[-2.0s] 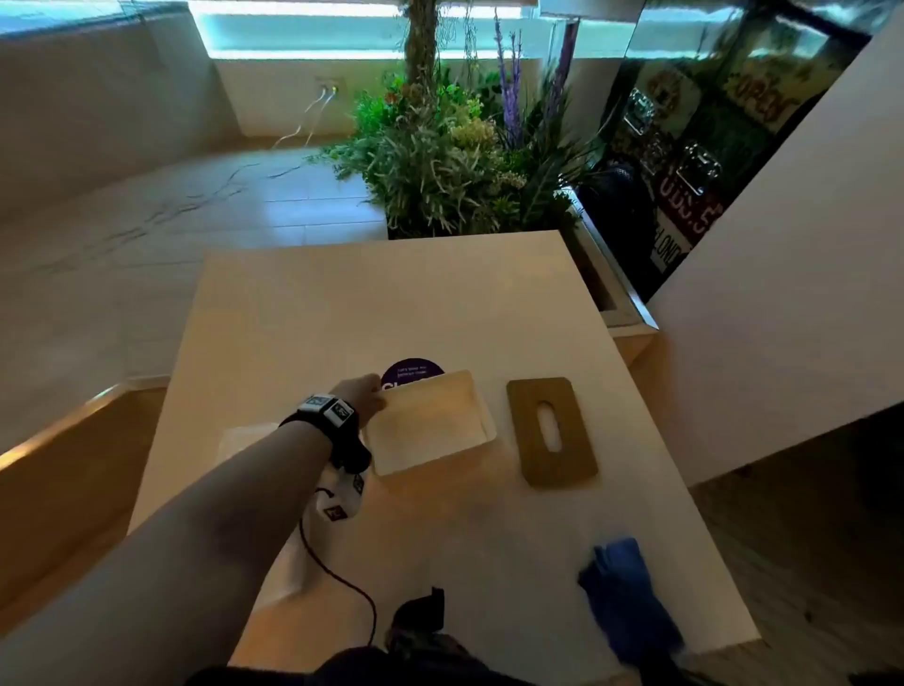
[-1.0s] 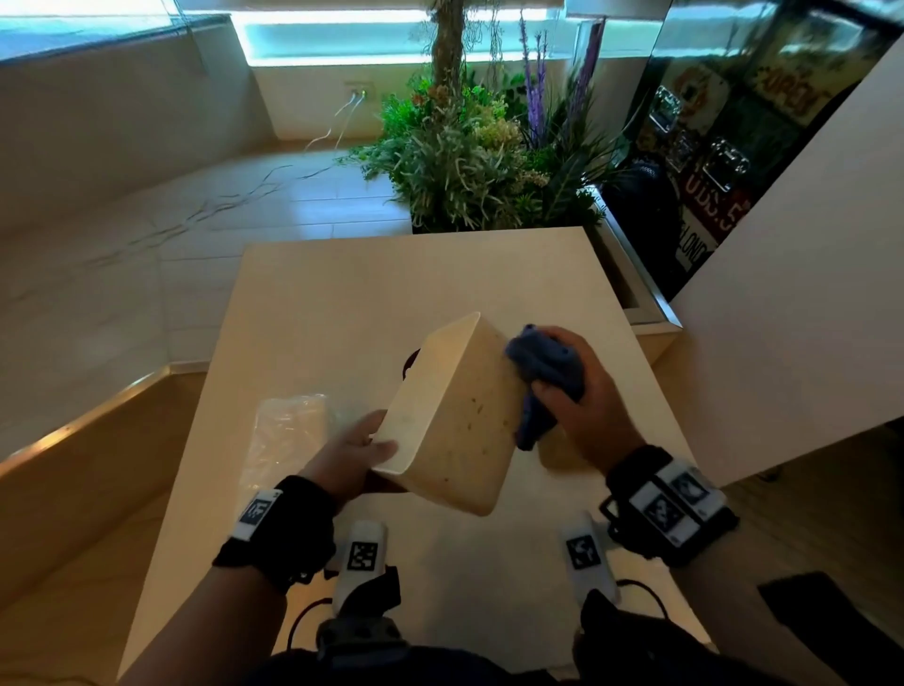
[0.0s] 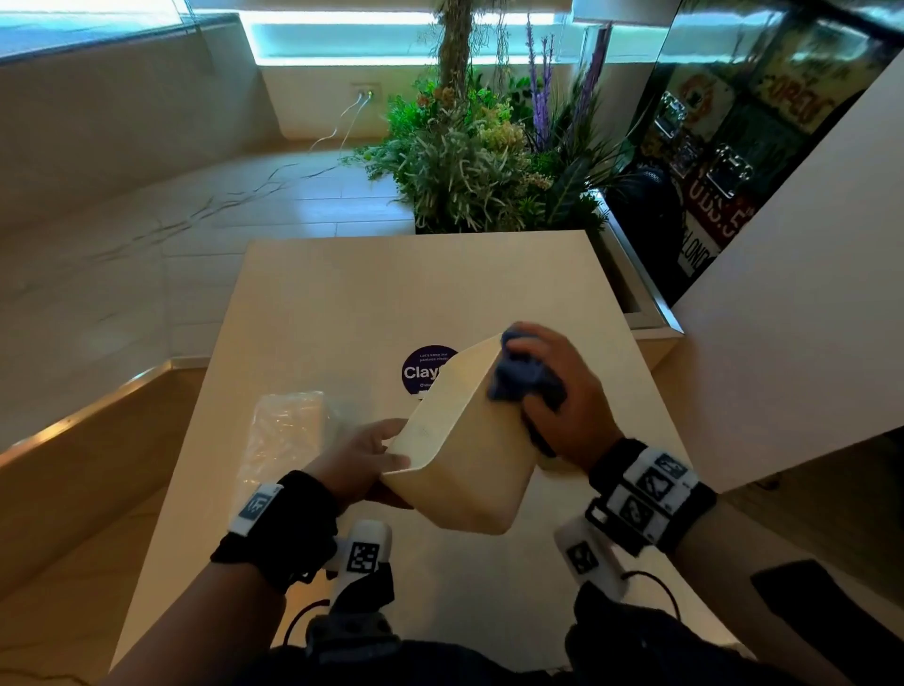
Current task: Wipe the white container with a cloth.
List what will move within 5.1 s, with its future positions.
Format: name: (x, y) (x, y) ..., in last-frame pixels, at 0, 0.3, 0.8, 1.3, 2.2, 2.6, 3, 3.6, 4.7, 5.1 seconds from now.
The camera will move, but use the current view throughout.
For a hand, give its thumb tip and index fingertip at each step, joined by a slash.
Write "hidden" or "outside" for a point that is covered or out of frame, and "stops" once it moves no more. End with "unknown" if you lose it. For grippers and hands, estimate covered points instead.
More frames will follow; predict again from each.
white rectangular container: (463, 436) (446, 420) (447, 412) (456, 417) (439, 370) (434, 370) (427, 386) (462, 402) (440, 389) (405, 406)
blue cloth: (523, 382) (485, 390) (510, 404) (531, 395) (476, 437) (463, 436) (488, 418) (538, 411) (526, 435) (505, 431)
left hand: (417, 466)/(428, 431) (421, 459)/(421, 436) (408, 443)/(412, 402) (405, 391)/(388, 374) (401, 386)/(454, 385) (405, 392)/(461, 398) (413, 400)/(437, 409) (434, 406)/(437, 350) (404, 415)/(403, 410) (354, 437)/(383, 426)
right hand: (524, 387)/(508, 350) (484, 401)/(473, 365) (507, 421)/(487, 379) (522, 394)/(508, 365) (437, 478)/(428, 455) (436, 467)/(423, 442) (474, 429)/(464, 397) (531, 381)/(513, 356) (537, 386)/(525, 367) (506, 401)/(481, 386)

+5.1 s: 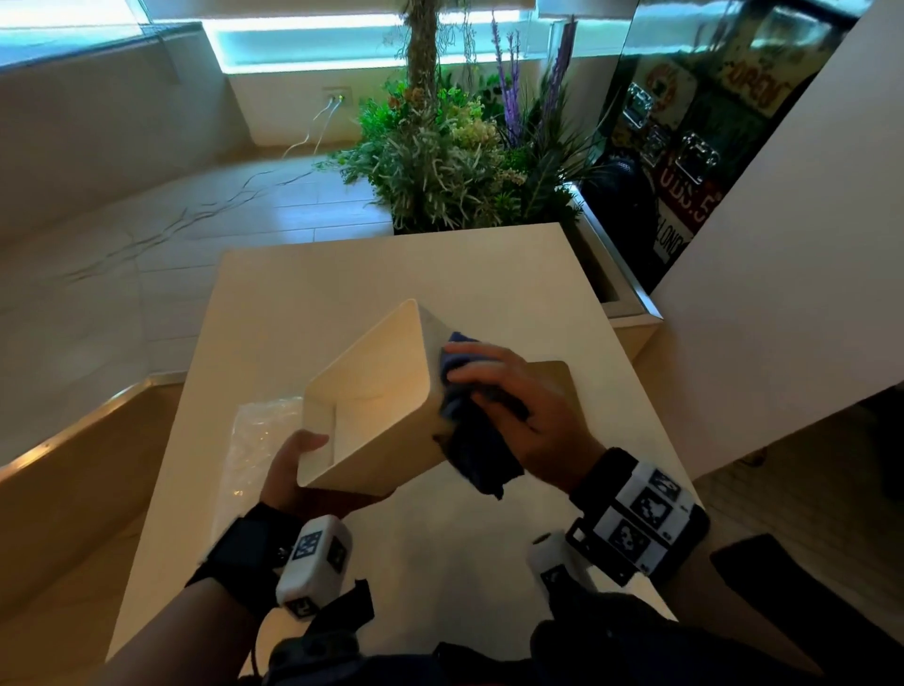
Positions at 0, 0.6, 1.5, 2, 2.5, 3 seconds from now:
white rectangular container: (381, 405) (393, 424) (424, 489) (422, 416) (415, 408) (407, 400)
blue cloth: (476, 421) (497, 430) (539, 485) (522, 432) (430, 458) (496, 443)
left hand: (331, 439)/(361, 426) (339, 467)/(370, 435) (369, 451)/(386, 395) (366, 429)/(378, 439) unknown
right hand: (476, 392)/(451, 378) (488, 354)/(475, 341) (485, 429)/(466, 428) (516, 392)/(503, 380) (425, 464)/(414, 445) (498, 433)/(487, 420)

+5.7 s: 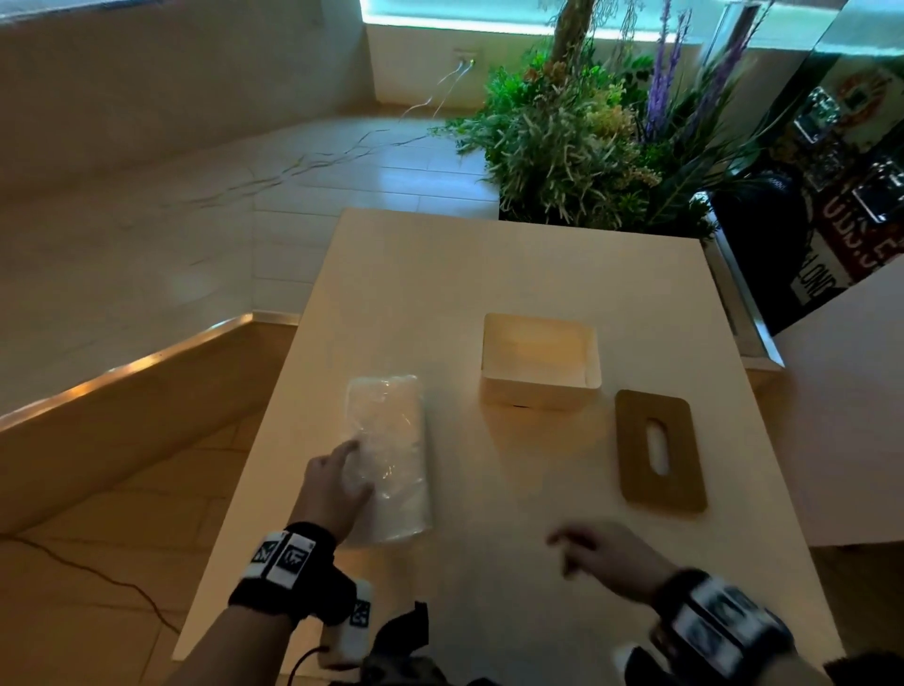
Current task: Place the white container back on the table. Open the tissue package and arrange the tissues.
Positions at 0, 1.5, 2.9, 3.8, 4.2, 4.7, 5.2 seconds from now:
clear plastic tissue package: (387, 455) (389, 454) (397, 491) stops
stack of white tissues: hidden hidden (391, 447) (403, 435) (407, 419) (388, 420) (437, 374)
left hand: (367, 485)/(357, 439) (407, 461)/(375, 414) (367, 433)/(359, 420) (384, 428)/(378, 411) (395, 444)/(390, 406) (393, 447)/(395, 423) (399, 423)/(391, 401)
right hand: (565, 547)/(548, 550) (398, 439)/(390, 418) (426, 444)/(437, 423) (421, 446)/(427, 423) (418, 435)/(437, 408) (417, 448)/(426, 413) (444, 400)/(446, 381)

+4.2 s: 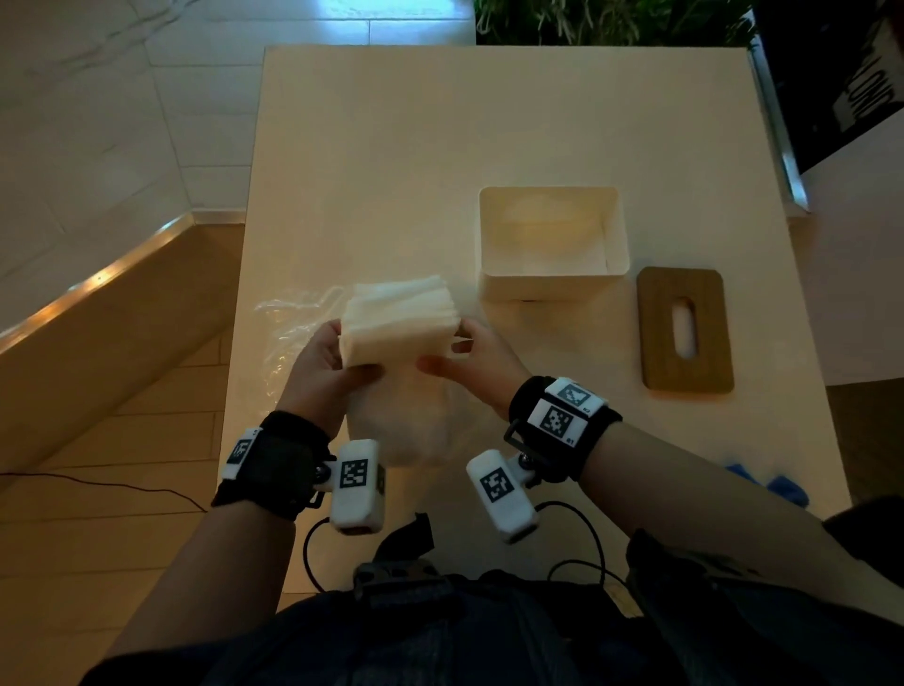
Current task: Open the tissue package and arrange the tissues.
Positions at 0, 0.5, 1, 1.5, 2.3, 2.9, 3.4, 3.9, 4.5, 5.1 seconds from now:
stack of white tissues: (400, 339) (378, 348) (430, 285) (497, 319) (559, 236) (574, 251) (548, 264) (563, 267) stops
left hand: (390, 374)/(376, 327) (389, 384)/(387, 350) (392, 356)/(377, 323) (449, 328)/(446, 294) (514, 244)/(504, 230) (540, 247)/(552, 227) (502, 291)/(518, 273) (449, 232)/(466, 225) (376, 381)/(346, 352) (393, 353)/(356, 340)
right hand: (416, 358)/(433, 319) (418, 374)/(422, 330) (442, 316)/(442, 290) (553, 336)/(555, 283) (593, 260)/(587, 255) (613, 239)/(593, 208) (601, 271)/(576, 259) (613, 235)/(602, 223) (441, 374)/(431, 333) (419, 362)/(431, 331)

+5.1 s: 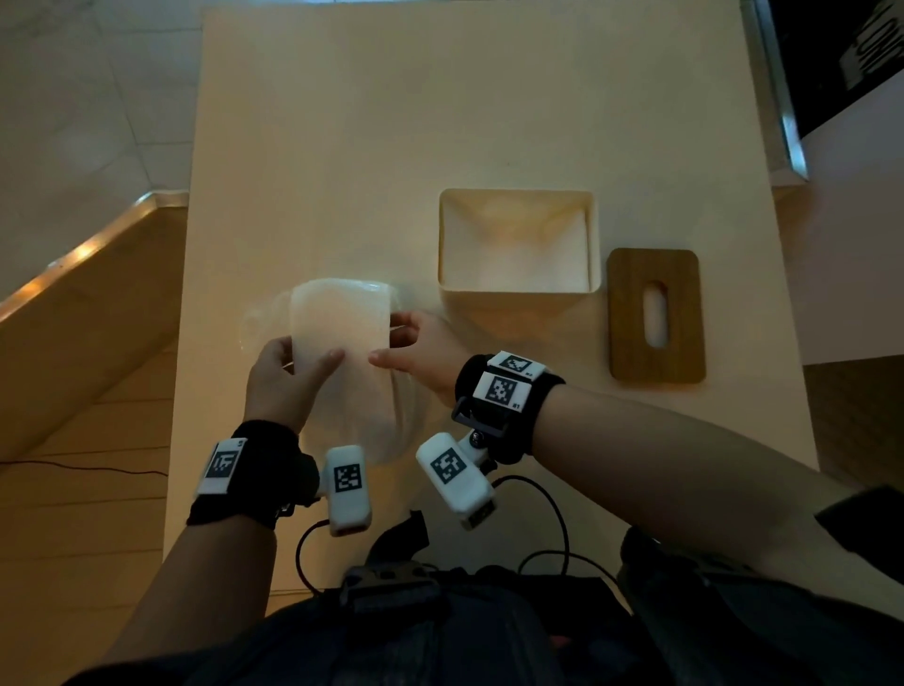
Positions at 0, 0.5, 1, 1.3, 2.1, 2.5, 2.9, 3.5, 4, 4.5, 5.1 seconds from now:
stack of white tissues: (343, 354) (326, 354) (312, 356) (313, 358) (323, 280) (363, 334) (395, 346) (408, 365) (520, 233) (509, 243) (520, 246)
left hand: (339, 348)/(303, 335) (330, 382)/(319, 337) (330, 392)/(309, 328) (324, 408)/(328, 339) (346, 373)/(340, 303) (292, 293)/(313, 272) (331, 339)/(332, 327) (360, 375)/(352, 334) (490, 217)/(460, 201) (480, 222)/(475, 207) (497, 267)/(514, 274)
right hand: (363, 359)/(381, 324) (362, 379)/(389, 303) (367, 405)/(359, 351) (368, 407)/(355, 360) (350, 359)/(349, 296) (413, 374)/(399, 329) (467, 340)/(457, 306) (461, 355)/(458, 305) (562, 228)/(575, 202) (542, 226)/(541, 220) (575, 270)/(534, 244)

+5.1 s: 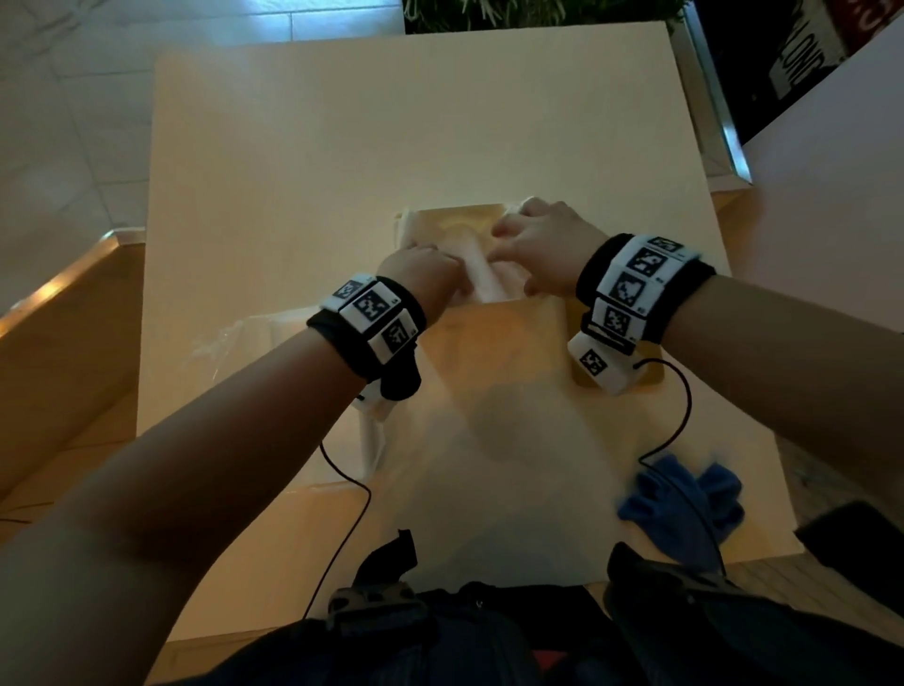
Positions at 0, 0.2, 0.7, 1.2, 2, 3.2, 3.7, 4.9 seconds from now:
left hand: (453, 284)/(471, 290) (452, 289)/(456, 287) (458, 291)/(486, 267) (446, 293)/(460, 298) (272, 388)/(293, 372) (292, 416)/(284, 414) (313, 413)/(297, 391) (306, 447)/(293, 413)

